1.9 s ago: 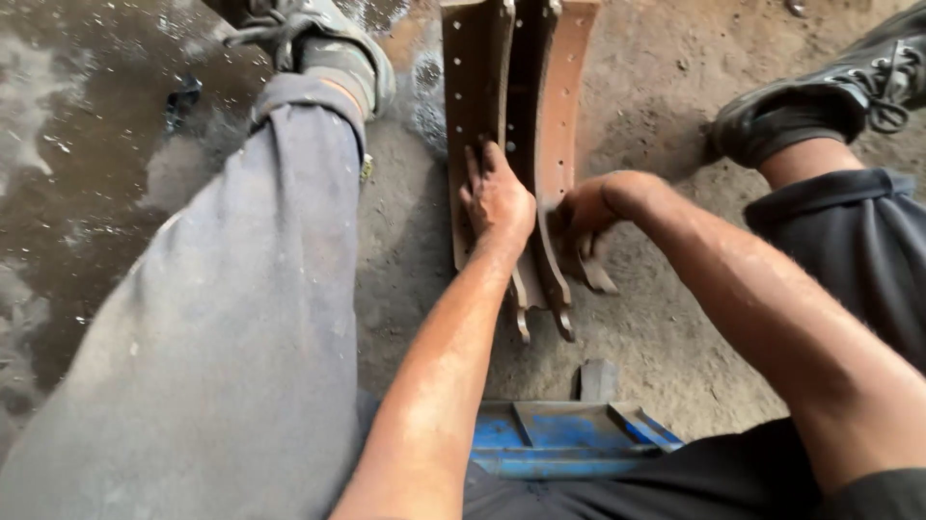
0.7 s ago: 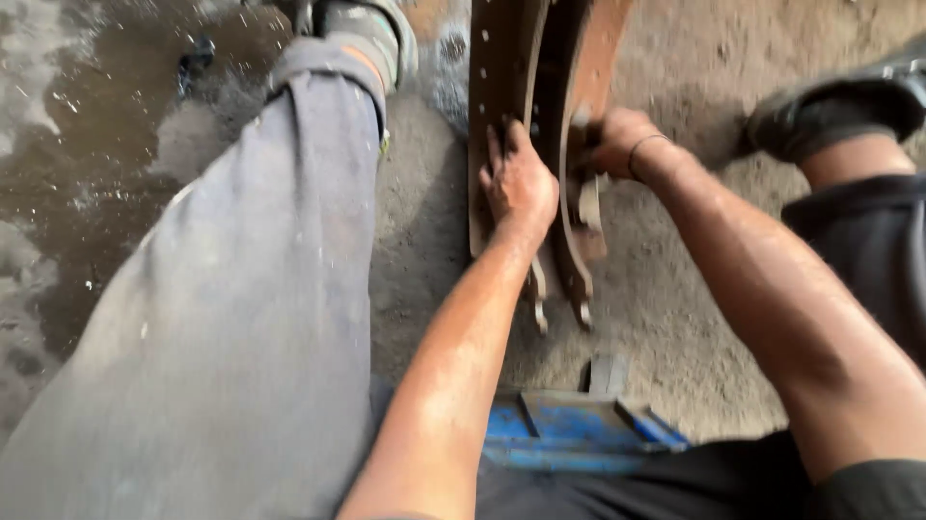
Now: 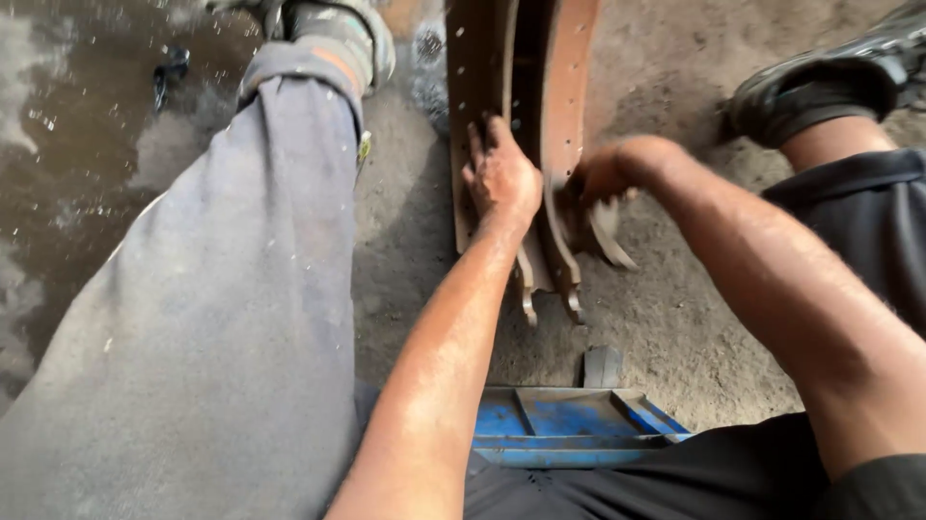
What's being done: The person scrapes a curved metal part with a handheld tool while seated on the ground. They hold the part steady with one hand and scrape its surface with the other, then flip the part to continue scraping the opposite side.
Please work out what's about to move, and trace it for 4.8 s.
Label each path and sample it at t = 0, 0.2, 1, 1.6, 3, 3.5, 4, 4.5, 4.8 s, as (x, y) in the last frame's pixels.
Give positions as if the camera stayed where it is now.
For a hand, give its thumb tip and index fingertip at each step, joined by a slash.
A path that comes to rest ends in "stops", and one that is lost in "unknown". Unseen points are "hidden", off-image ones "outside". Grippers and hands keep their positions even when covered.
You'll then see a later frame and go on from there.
rusty curved metal brake shoe: (524, 123) (524, 123) (524, 123) (598, 146) (580, 82) (578, 81) (549, 91) (554, 106) (554, 106)
folded piece of sandpaper: (596, 220) (590, 192) (699, 81) outside outside (758, 166) (694, 75) (593, 243) (634, 5)
left hand: (514, 157)/(488, 112) (517, 158)/(493, 114) (534, 140)/(506, 92) outside (500, 193)/(477, 181) (540, 135)/(518, 132) (548, 117)/(497, 90) (521, 123)/(500, 96) (519, 123)/(501, 101)
right hand: (576, 212)/(580, 207) (599, 176)/(599, 163) (687, 96)/(672, 39) outside outside (756, 142)/(767, 116) (686, 50)/(705, 7) (575, 226)/(582, 248) outside

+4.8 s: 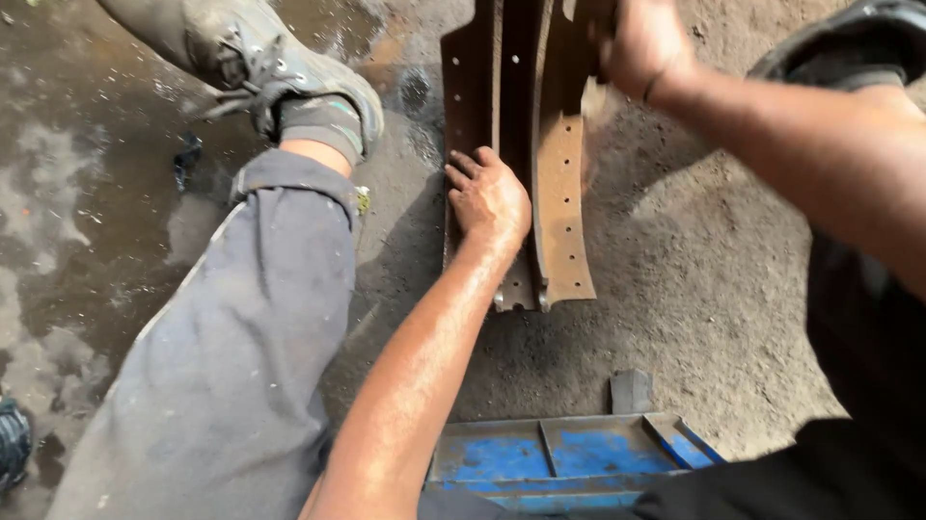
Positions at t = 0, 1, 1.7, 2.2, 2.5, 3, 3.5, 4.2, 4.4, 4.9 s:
folded piece of sandpaper: (586, 51) (563, 202) (573, 94) (574, 116) (577, 268) (594, 214) (583, 144) (577, 271) (564, 178) (570, 254)
right hand: (587, 42)/(594, 21) (554, 190)/(555, 195) (573, 71)/(569, 75) (578, 99)/(597, 110) (568, 257)/(586, 255) (580, 211)/(605, 210) (573, 151)/(596, 144) (564, 264)/(588, 268) (562, 181)/(563, 175) (562, 234)/(583, 233)

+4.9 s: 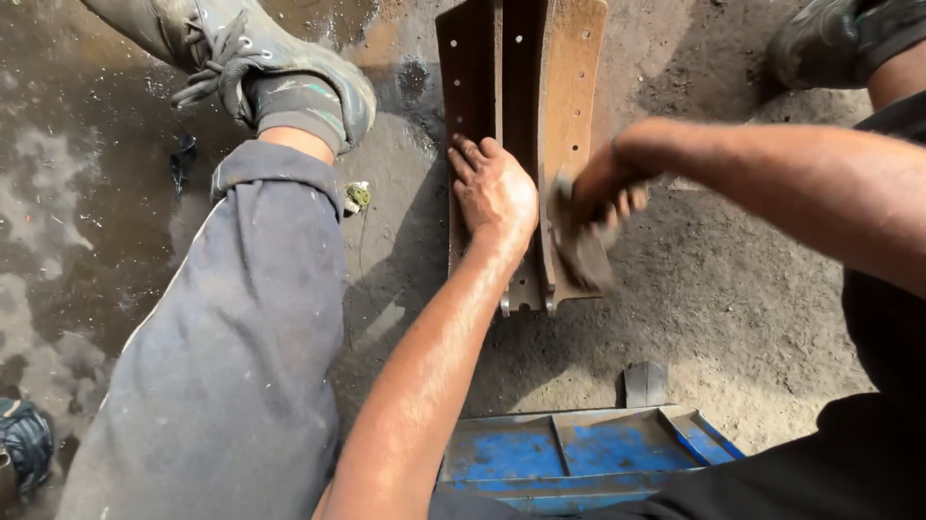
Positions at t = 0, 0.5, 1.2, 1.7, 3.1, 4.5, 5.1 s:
folded piece of sandpaper: (579, 238) (588, 274) (570, 206) (586, 266) (583, 54) (576, 234) (585, 257)
right hand: (569, 218)/(591, 216) (568, 266)/(600, 247) (554, 188)/(569, 198) (572, 262)/(603, 260) (581, 47)/(606, 75) (560, 225)/(588, 231) (569, 245)/(595, 245)

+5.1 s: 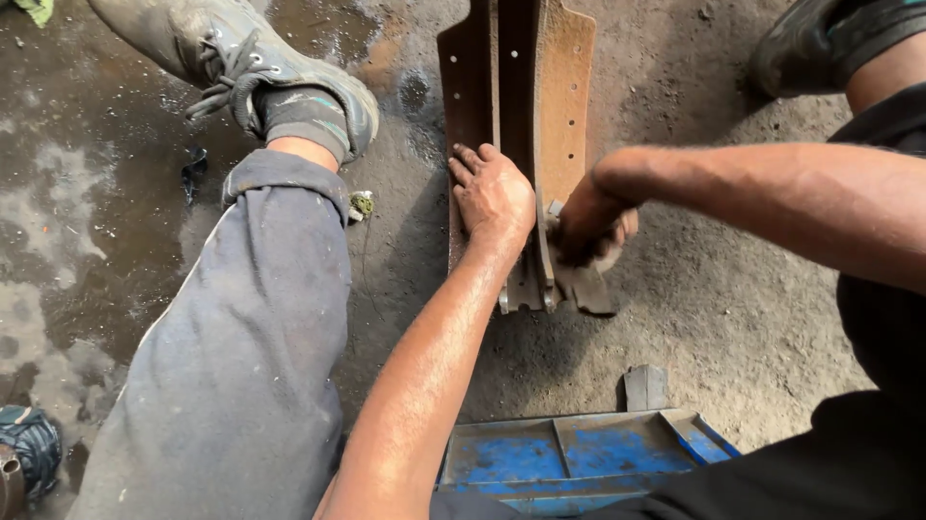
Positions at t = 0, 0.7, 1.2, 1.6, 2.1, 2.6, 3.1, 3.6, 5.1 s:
rusty curved metal brake shoe: (518, 156) (518, 156) (518, 156) (518, 156) (518, 156) (518, 156) (518, 156) (518, 156) (532, 170)
folded piece of sandpaper: (582, 267) (587, 264) (574, 245) (576, 46) (566, 141) (590, 192) (575, 225) (578, 226) (651, 203)
left hand: (497, 170)/(479, 157) (499, 170)/(479, 154) (495, 173)/(473, 155) (498, 167)/(476, 150) (497, 170)/(477, 154) (496, 168)/(477, 154) (497, 167)/(473, 150) (494, 169)/(473, 152) (516, 294)/(496, 269)
right hand: (566, 256)/(592, 255) (574, 249)/(595, 247) (570, 234)/(599, 231) (580, 17)/(606, 31) (570, 138)/(596, 141) (586, 186)/(612, 190) (557, 225)/(596, 219) (562, 224)/(584, 232) (666, 220)/(709, 199)

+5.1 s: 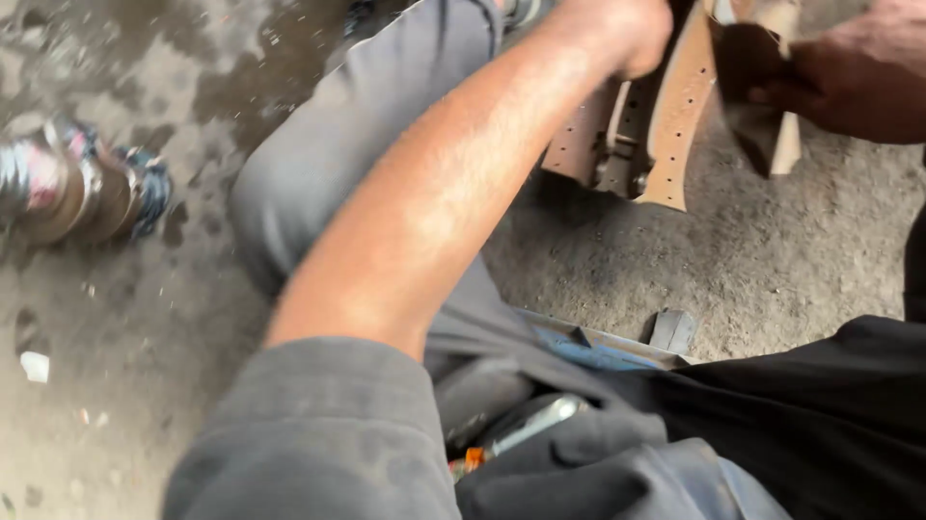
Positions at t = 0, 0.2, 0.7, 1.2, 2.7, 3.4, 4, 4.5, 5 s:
folded piece of sandpaper: (755, 94) (794, 88) (791, 81) (828, 83) outside (687, 74) (675, 104) outside outside
small silver and orange lighter: (524, 430) (524, 430) (560, 431) (584, 519) hidden hidden hidden hidden hidden
left hand: (632, 123)/(619, 108) (700, 236)/(686, 235) outside/(493, 512) outside (629, 84)/(607, 66) stops
right hand: (764, 104)/(801, 104) (779, 95)/(795, 98) (777, 87)/(790, 95) (826, 89)/(840, 85) (718, 3)/(723, 18) (677, 85)/(699, 81) (672, 115)/(689, 125) (711, 6)/(721, 16) outside

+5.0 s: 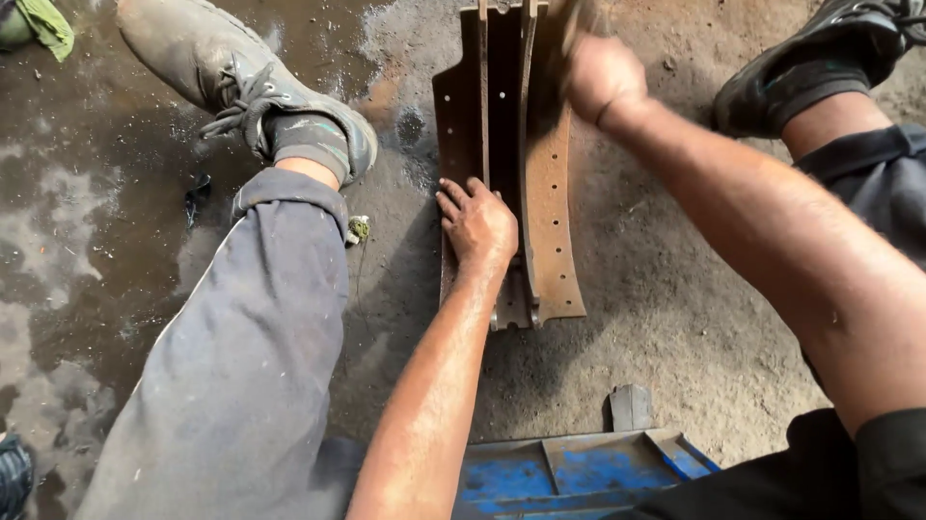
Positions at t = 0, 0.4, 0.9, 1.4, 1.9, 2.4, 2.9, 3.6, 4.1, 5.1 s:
folded piece of sandpaper: (561, 61) (562, 246) (562, 232) (553, 168) (561, 98) (564, 79) (567, 95) (570, 96) (565, 87) (562, 173)
left hand: (496, 197)/(467, 184) (496, 198)/(467, 186) (496, 197)/(467, 186) (497, 199)/(469, 188) (500, 200)/(471, 186) (499, 197)/(471, 185) (503, 198)/(475, 185) (502, 195)/(474, 182) (503, 195)/(475, 183) (506, 188)/(482, 171)
right hand: (561, 61)/(562, 68) (549, 248)/(578, 248) (543, 238)/(561, 252) (551, 179)/(576, 180) (554, 111)/(574, 115) (563, 73)/(577, 77) (569, 81)/(579, 91) (570, 108)/(581, 106) (580, 65)/(583, 66) (552, 166)/(565, 179)

